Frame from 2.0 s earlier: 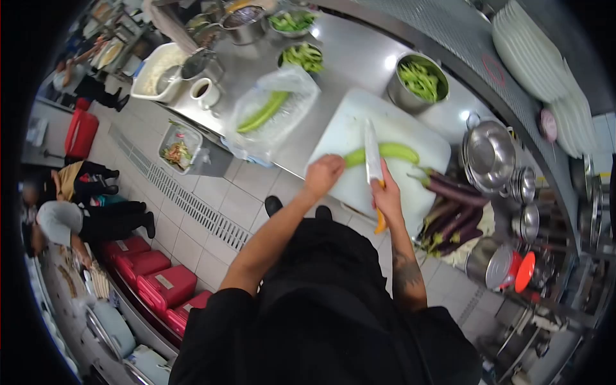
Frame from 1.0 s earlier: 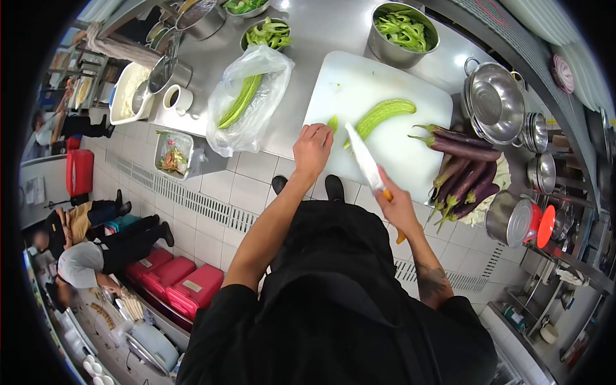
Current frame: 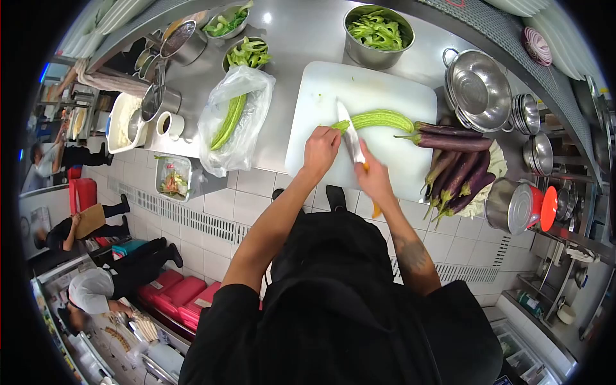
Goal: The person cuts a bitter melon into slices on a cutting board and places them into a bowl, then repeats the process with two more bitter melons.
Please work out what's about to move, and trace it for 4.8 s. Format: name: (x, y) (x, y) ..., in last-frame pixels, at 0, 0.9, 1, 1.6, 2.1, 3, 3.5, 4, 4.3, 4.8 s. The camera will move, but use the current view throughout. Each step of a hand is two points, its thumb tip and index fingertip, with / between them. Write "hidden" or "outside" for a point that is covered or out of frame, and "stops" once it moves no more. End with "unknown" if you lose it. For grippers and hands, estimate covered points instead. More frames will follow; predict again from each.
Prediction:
knife with orange handle: (357, 152) (364, 185) (369, 188) (370, 181) (385, 124) (381, 169) (415, 181) (387, 136) (381, 133) (388, 179)
green bitter melon half: (373, 118) (377, 117) (378, 116) (379, 115) (391, 116) (390, 113) (397, 114) (370, 127) stops
left hand: (338, 133)/(338, 131) (344, 130)/(344, 129) (341, 128)/(341, 127) (352, 128)/(353, 127) (362, 127)/(363, 125) (368, 125)/(368, 125) (387, 116)/(384, 99) (360, 139)/(362, 131) (359, 137)/(360, 132) (360, 132)/(361, 128)
right hand: (358, 162)/(363, 136) (365, 194)/(370, 168) (373, 201)/(376, 176) (373, 191)/(378, 166) (386, 133)/(392, 110) (382, 176)/(388, 152) (412, 190)/(427, 169) (385, 146)/(397, 123) (380, 141)/(389, 119) (387, 191)/(396, 166)

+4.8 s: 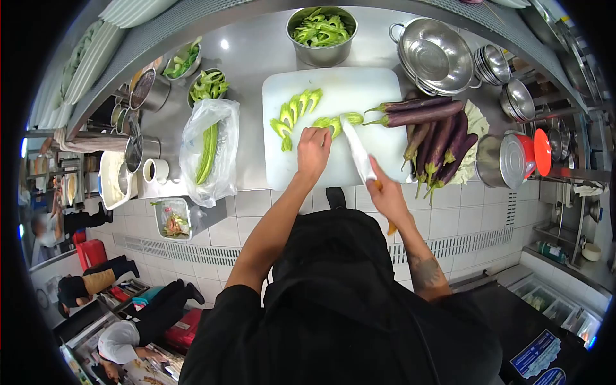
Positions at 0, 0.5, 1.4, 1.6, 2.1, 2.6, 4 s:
knife with orange handle: (366, 169) (356, 183) (372, 171) (368, 134) (364, 143) (385, 165) (374, 200)
green bitter melon half: (338, 122) (339, 123) (337, 117) (337, 117) (337, 118) (335, 113) (310, 110)
left hand: (328, 132)/(327, 129) (333, 131)/(333, 127) (341, 124)/(342, 123) (347, 127)/(347, 124) (347, 127)/(347, 126) (355, 122)/(356, 117) (360, 142)/(351, 141)
right hand: (368, 181)/(370, 155) (360, 190)/(361, 165) (374, 183)/(381, 157) (370, 143)/(378, 120) (366, 150)/(373, 128) (385, 179)/(396, 155) (381, 219)/(380, 193)

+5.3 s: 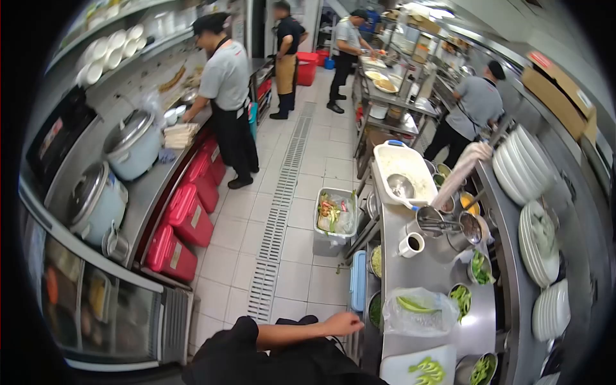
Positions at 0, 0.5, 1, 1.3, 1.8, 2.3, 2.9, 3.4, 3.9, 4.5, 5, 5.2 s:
green bitter melon half: (428, 371) (428, 371) (430, 374) (431, 377) (427, 382) outside outside hidden hidden hidden hidden hidden

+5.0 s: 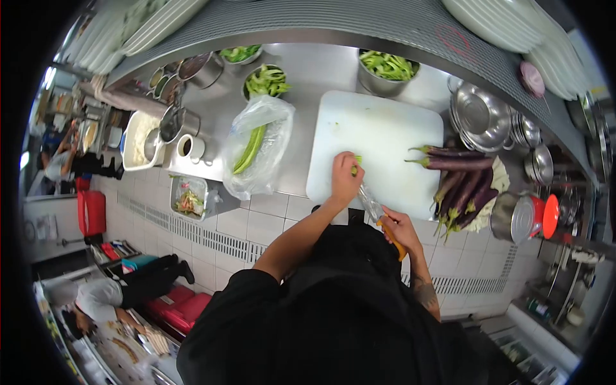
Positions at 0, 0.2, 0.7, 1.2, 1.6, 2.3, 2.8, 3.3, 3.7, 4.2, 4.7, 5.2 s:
knife with orange handle: (376, 214) (375, 214) (387, 181) (417, 194) (410, 202) (389, 198) (391, 190) (363, 140) (370, 147) stops
green bitter melon half: (250, 149) (250, 149) (250, 149) (250, 149) (250, 149) (250, 149) (250, 149) (250, 149) (250, 149) (249, 148) (240, 124) (233, 126)
clear plastic bag: (258, 147) (258, 147) (258, 147) (258, 147) (258, 147) (258, 147) (258, 147) (258, 147) (258, 147) (258, 147) (248, 139) (242, 150)
left hand: (358, 165)/(355, 161) (354, 166)/(352, 161) (377, 122)/(375, 116) (365, 168)/(376, 156) (340, 191)/(343, 176) (346, 157)/(343, 150) (374, 175)/(371, 165) (295, 182)/(284, 174) (293, 182)/(288, 176) (261, 156)/(258, 150) (226, 131)/(230, 132) (228, 137)/(219, 133)
right hand: (383, 216)/(380, 204) (383, 216)/(378, 205) (404, 185)/(399, 171) (434, 203)/(435, 190) (424, 220)/(427, 208) (403, 214)/(405, 211) (398, 209)/(401, 194) (353, 175)/(348, 159) (274, 234)/(263, 223) (294, 225)/(287, 214) (382, 206)/(381, 201) (347, 203)/(347, 196)

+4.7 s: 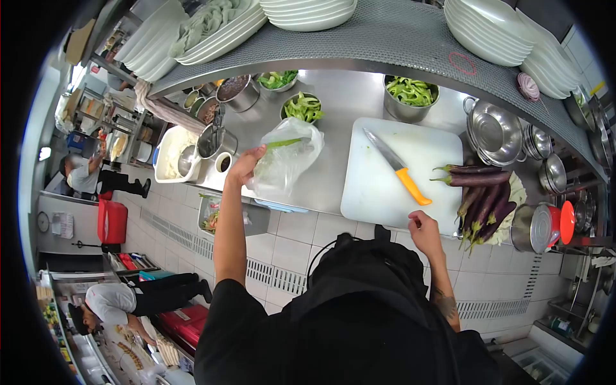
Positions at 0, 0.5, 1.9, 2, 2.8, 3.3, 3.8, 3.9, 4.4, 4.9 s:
knife with orange handle: (398, 167) (398, 167) (398, 167) (398, 167) (437, 193) (467, 220) (462, 228) (451, 220) (385, 195) (385, 225)
green bitter melon half: (279, 144) (274, 146) (252, 131) (271, 138) (399, 174) (412, 179) (402, 150) (393, 160) (391, 164) (389, 165)
clear plastic bag: (287, 159) (281, 168) (275, 166) stops
left hand: (269, 148)/(271, 151) (271, 154)/(262, 150) (242, 137)/(244, 127) (258, 139)/(264, 127) (381, 154)/(379, 140) (418, 204)/(425, 190) (411, 164)/(401, 146) (387, 177)/(377, 162) (369, 197)/(369, 192) (367, 195)/(366, 192)
right hand: (411, 219)/(411, 215) (380, 215)/(380, 210) (391, 209)/(391, 201) (389, 201)/(392, 189) (435, 219)/(442, 211) (454, 229)/(456, 228) (452, 234)/(455, 231) (443, 228)/(450, 219) (387, 199)/(390, 177) (389, 230)/(389, 209)

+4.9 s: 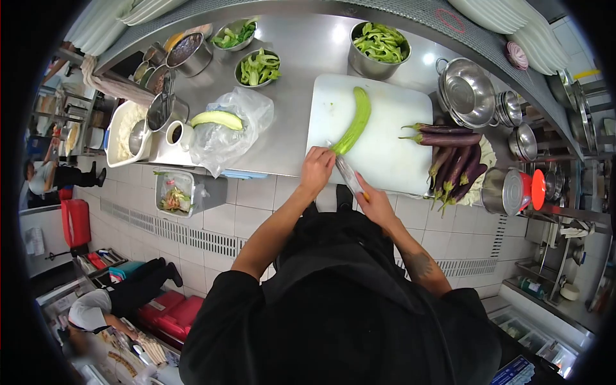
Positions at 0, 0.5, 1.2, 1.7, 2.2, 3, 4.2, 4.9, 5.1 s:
knife with orange handle: (354, 186) (393, 169) (371, 183) (383, 139) (395, 167) (398, 151) (392, 179) (405, 175) (394, 153)
green bitter melon half: (357, 122) (375, 127) (381, 125) (388, 120) (388, 120) (391, 117) (391, 118) (386, 136) (386, 136)
left hand: (333, 154)/(332, 151) (362, 144)/(362, 130) (356, 143)/(357, 141) (363, 143)/(364, 141) (363, 138)/(363, 135) (369, 136)/(370, 134) (377, 136)/(376, 138) (379, 148)/(381, 133) (372, 149)/(373, 141)
right hand: (359, 191)/(358, 168) (391, 175)/(399, 153) (374, 188)/(377, 164) (385, 147)/(389, 126) (396, 174)/(400, 152) (399, 158)/(403, 136) (393, 183)/(398, 161) (404, 181)/(413, 159) (394, 161)/(401, 139)

